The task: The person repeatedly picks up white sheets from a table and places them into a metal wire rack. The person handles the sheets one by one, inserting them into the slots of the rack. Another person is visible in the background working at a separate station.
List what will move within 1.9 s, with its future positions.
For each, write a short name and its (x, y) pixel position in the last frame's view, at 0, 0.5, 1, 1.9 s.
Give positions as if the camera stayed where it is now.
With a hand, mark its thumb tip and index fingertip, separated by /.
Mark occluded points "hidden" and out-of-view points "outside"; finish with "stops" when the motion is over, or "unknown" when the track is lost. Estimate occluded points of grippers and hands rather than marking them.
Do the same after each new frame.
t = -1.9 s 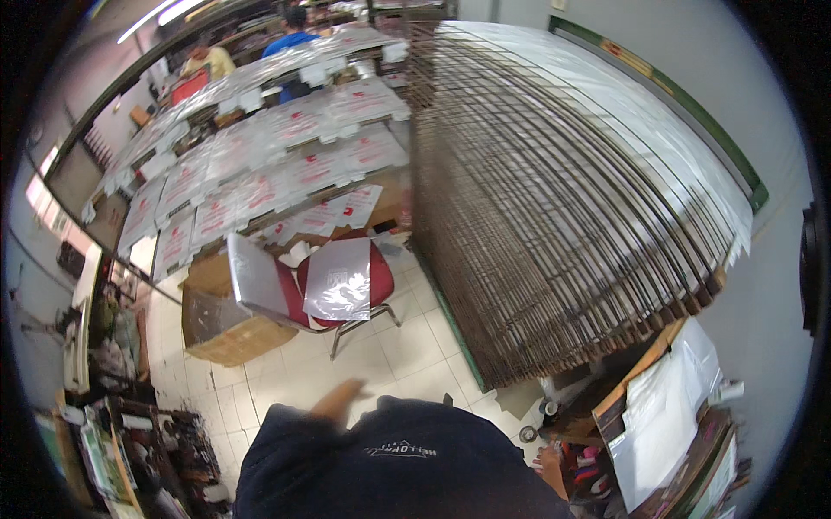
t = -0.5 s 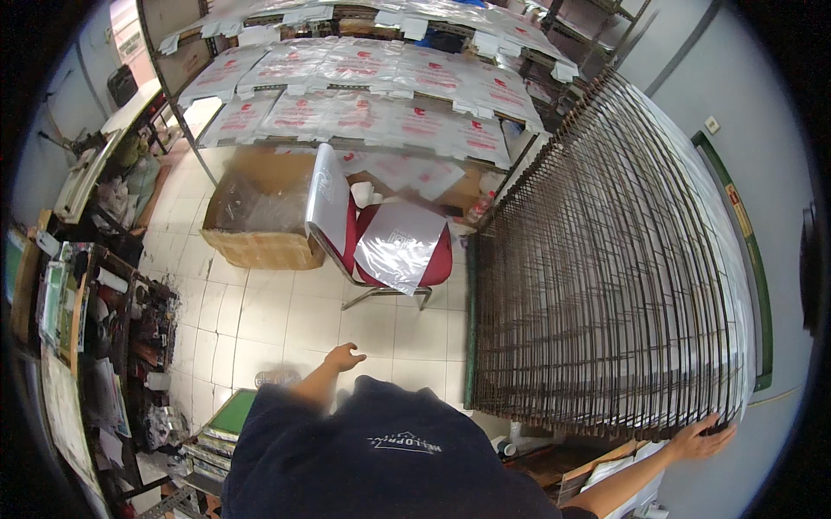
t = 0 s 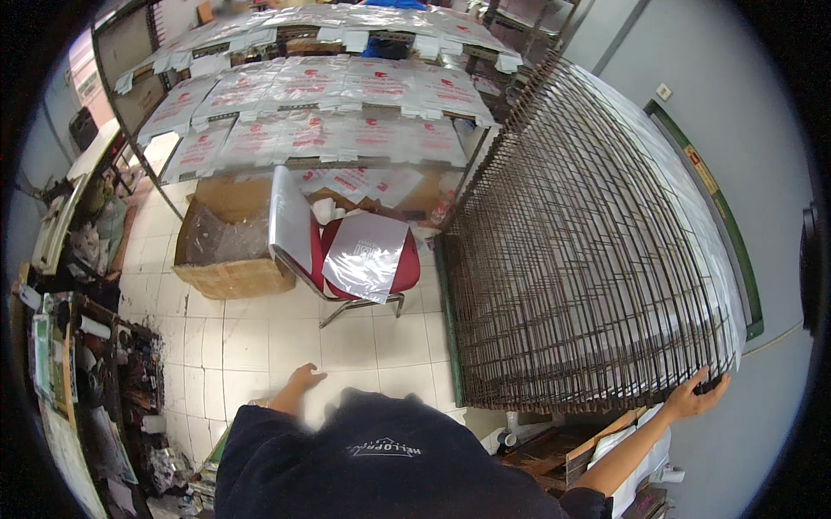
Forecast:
left hand: (327, 376)/(315, 369) (324, 358)/(312, 349) (321, 311)/(311, 298) (326, 344)/(314, 332)

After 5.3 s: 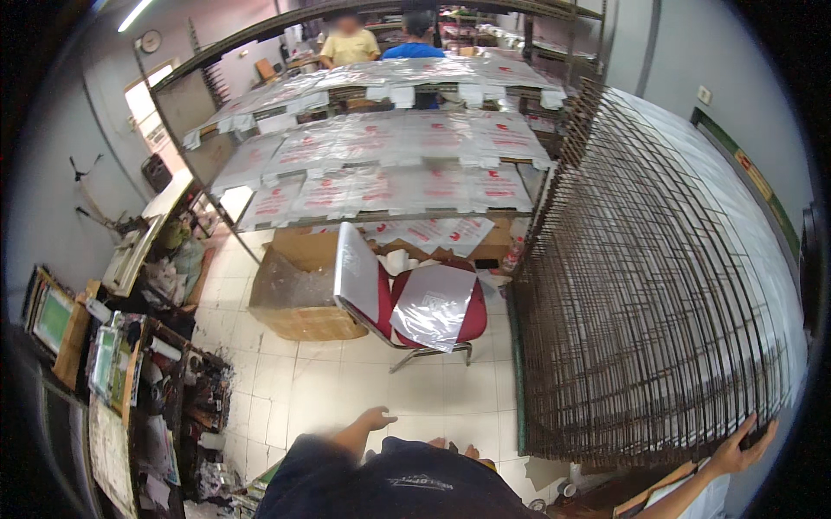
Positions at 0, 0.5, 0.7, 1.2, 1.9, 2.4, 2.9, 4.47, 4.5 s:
left hand: (397, 421)/(385, 410) (393, 420)/(382, 413) (392, 421)/(380, 413) (397, 418)/(386, 410) (394, 419)/(384, 414) (393, 417)/(383, 411) (391, 421)/(382, 415) (503, 415)/(500, 409) (507, 417)/(505, 410)

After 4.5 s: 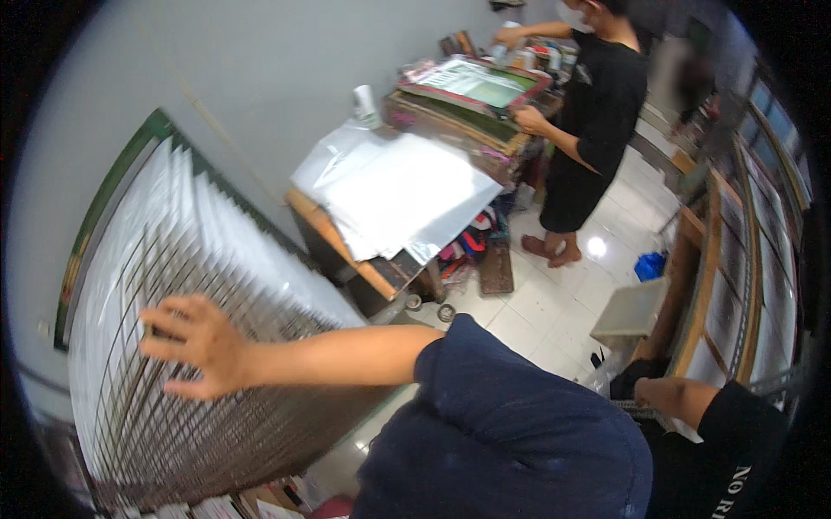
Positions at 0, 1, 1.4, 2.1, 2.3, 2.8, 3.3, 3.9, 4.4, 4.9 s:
left hand: (384, 450)/(381, 450) (364, 401)/(363, 399) (359, 407)/(358, 404) (342, 421)/(341, 418) (337, 432)/(336, 429) (338, 464)/(335, 463) (370, 473)/(368, 476) (426, 493)/(430, 500) (400, 484)/(400, 492) (408, 486)/(409, 494)
right hand: (178, 384)/(152, 349) (177, 372)/(160, 331) (167, 350)/(161, 323) (174, 338)/(157, 326) (177, 333)/(161, 321) (176, 339)/(164, 322) (171, 352)/(164, 320) (148, 332)/(168, 320) (148, 327)/(169, 318) (152, 325)/(169, 318)

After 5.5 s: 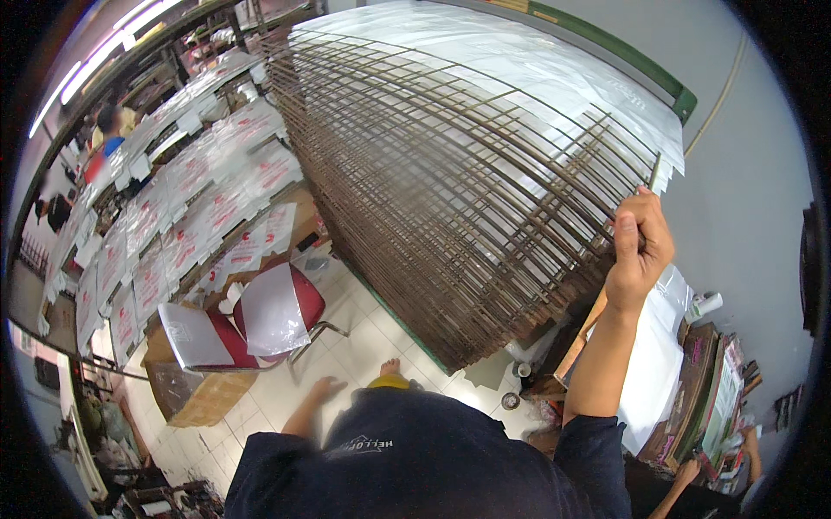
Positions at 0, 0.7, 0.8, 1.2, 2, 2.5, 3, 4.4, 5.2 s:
left hand: (346, 385)/(333, 381) (342, 384)/(331, 382) (342, 385)/(333, 382) (338, 381)/(333, 380) (342, 379)/(331, 377) (353, 383)/(339, 381) (353, 392)/(340, 390) (345, 401)/(332, 400) (347, 399)/(334, 398)
right hand: (618, 210)/(618, 224) (596, 214)/(607, 228) (595, 214)/(609, 229) (592, 213)/(608, 229) (600, 219)/(612, 227) (616, 217)/(620, 222) (629, 209)/(627, 218) (630, 201)/(623, 211) (628, 209)/(625, 217)

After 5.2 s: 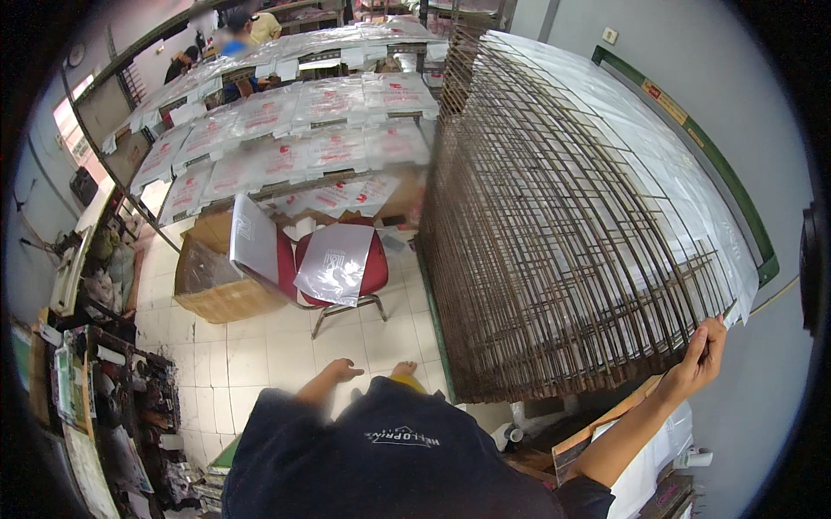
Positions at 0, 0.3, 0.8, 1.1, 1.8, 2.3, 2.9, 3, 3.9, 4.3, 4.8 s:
right hand: (703, 327)/(697, 334) (702, 328)/(697, 335) (701, 327)/(697, 333) (701, 326)/(696, 334) (700, 327)/(694, 334) (699, 328)/(693, 333) (698, 329)/(693, 332) (699, 329)/(693, 333) (701, 331)/(697, 333) (701, 329)/(696, 330) (686, 329)/(690, 328)

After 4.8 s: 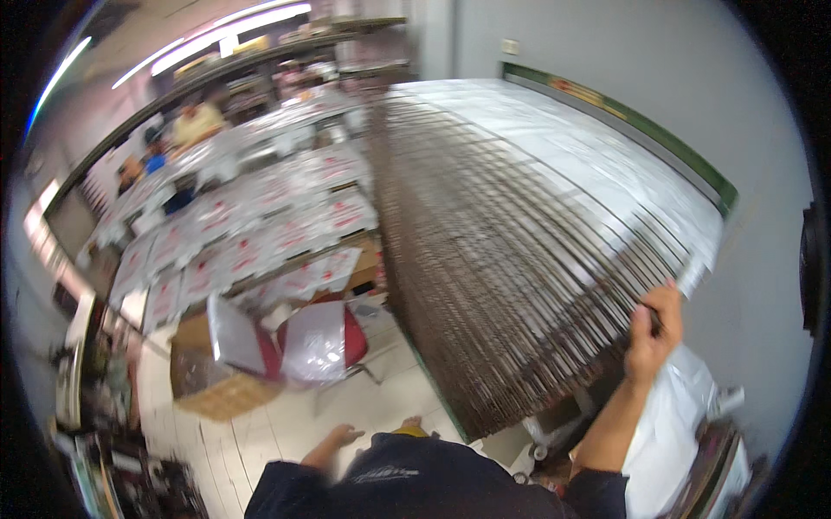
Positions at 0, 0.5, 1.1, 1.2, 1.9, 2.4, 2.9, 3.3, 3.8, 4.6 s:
left hand: (363, 434)/(349, 428) (350, 438)/(347, 429) (352, 418)/(349, 418) (355, 417)/(352, 415) (457, 365)/(459, 337) (483, 325)/(486, 312) (482, 310)/(483, 294) (486, 306)/(480, 282) stops
right hand: (637, 308)/(644, 304) (677, 330)/(641, 306) (685, 338)/(635, 305) (686, 339)/(638, 304) (677, 335)/(643, 307) (667, 329)/(656, 323) (674, 331)/(665, 336) stops

